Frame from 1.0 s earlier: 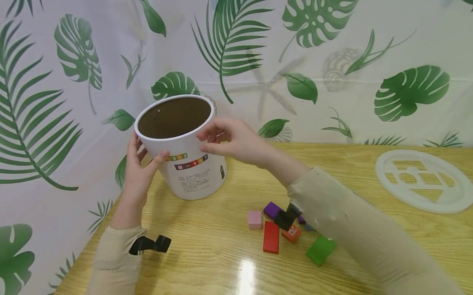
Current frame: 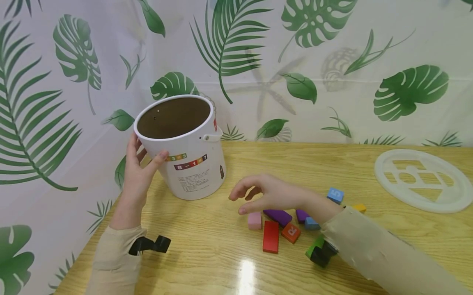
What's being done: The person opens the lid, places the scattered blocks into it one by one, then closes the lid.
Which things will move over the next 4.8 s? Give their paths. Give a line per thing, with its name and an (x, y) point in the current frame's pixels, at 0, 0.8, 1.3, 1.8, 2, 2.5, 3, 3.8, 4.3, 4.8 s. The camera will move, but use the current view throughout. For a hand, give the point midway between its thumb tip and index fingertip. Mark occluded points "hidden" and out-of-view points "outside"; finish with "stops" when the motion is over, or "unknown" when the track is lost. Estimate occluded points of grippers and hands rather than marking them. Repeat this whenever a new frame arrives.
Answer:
pink cube block: (254, 220) (254, 220) (254, 219) (254, 220) (254, 219) (253, 217) (248, 205) (239, 187) (233, 177) (223, 165)
right hand: (243, 202) (254, 212) (255, 217) (255, 219) (254, 219) (253, 216) (249, 206) (239, 190) (235, 182) (226, 171)

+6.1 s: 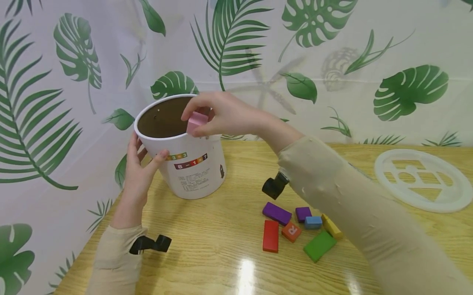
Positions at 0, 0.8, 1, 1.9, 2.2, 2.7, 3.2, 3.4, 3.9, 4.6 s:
pink cube block: (197, 124) (188, 119) (189, 120) hidden hidden hidden hidden hidden hidden hidden
right hand: (201, 130) (192, 122) (192, 124) (195, 125) (196, 126) (196, 125) (218, 150) (230, 168) (255, 194) (273, 208)

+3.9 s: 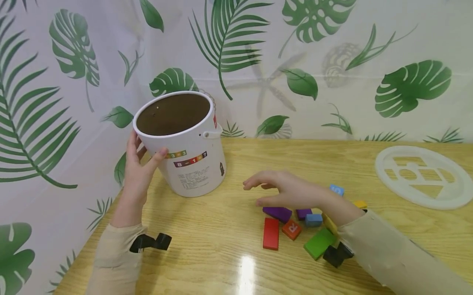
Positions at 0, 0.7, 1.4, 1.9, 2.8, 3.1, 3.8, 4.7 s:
long purple rectangular block: (277, 212) (276, 211) (277, 211) (277, 209) (271, 196) (268, 187) (252, 161) (218, 127)
right hand: (256, 192) (274, 206) (274, 208) (275, 206) (271, 191) (266, 184) (253, 160) (225, 131)

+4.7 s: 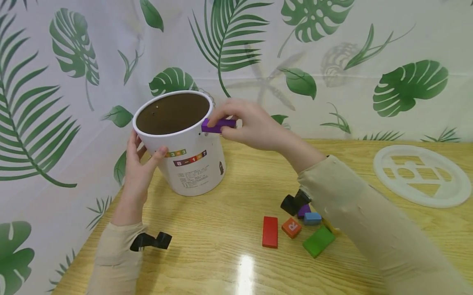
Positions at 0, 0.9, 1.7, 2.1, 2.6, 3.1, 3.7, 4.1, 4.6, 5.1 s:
long purple rectangular block: (218, 125) (195, 112) (194, 112) hidden hidden hidden hidden hidden hidden hidden
right hand: (225, 130) (198, 114) (196, 120) (197, 119) (199, 121) (213, 147) (237, 188) (250, 205) (264, 221) (269, 226)

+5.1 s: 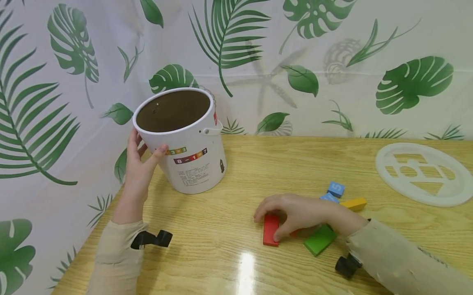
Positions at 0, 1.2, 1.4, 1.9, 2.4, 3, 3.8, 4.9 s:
red rectangular block: (271, 229) (272, 231) (272, 231) (274, 230) (274, 229) (269, 224) (255, 195) (214, 131)
right hand: (270, 224) (272, 227) (272, 227) (274, 228) (275, 225) (272, 221) (262, 191) (224, 131)

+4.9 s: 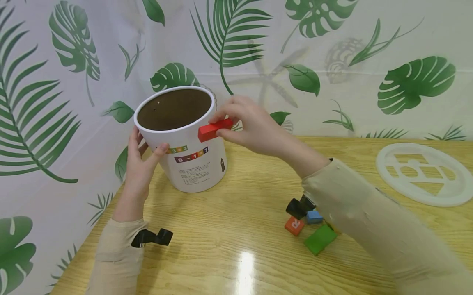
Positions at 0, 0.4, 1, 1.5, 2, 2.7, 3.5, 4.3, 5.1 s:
red rectangular block: (215, 129) (200, 113) (182, 111) (182, 114) (182, 116) (179, 117) hidden hidden hidden
right hand: (225, 130) (210, 115) (193, 113) (193, 115) (193, 116) (194, 116) (194, 117) (200, 121) (251, 163)

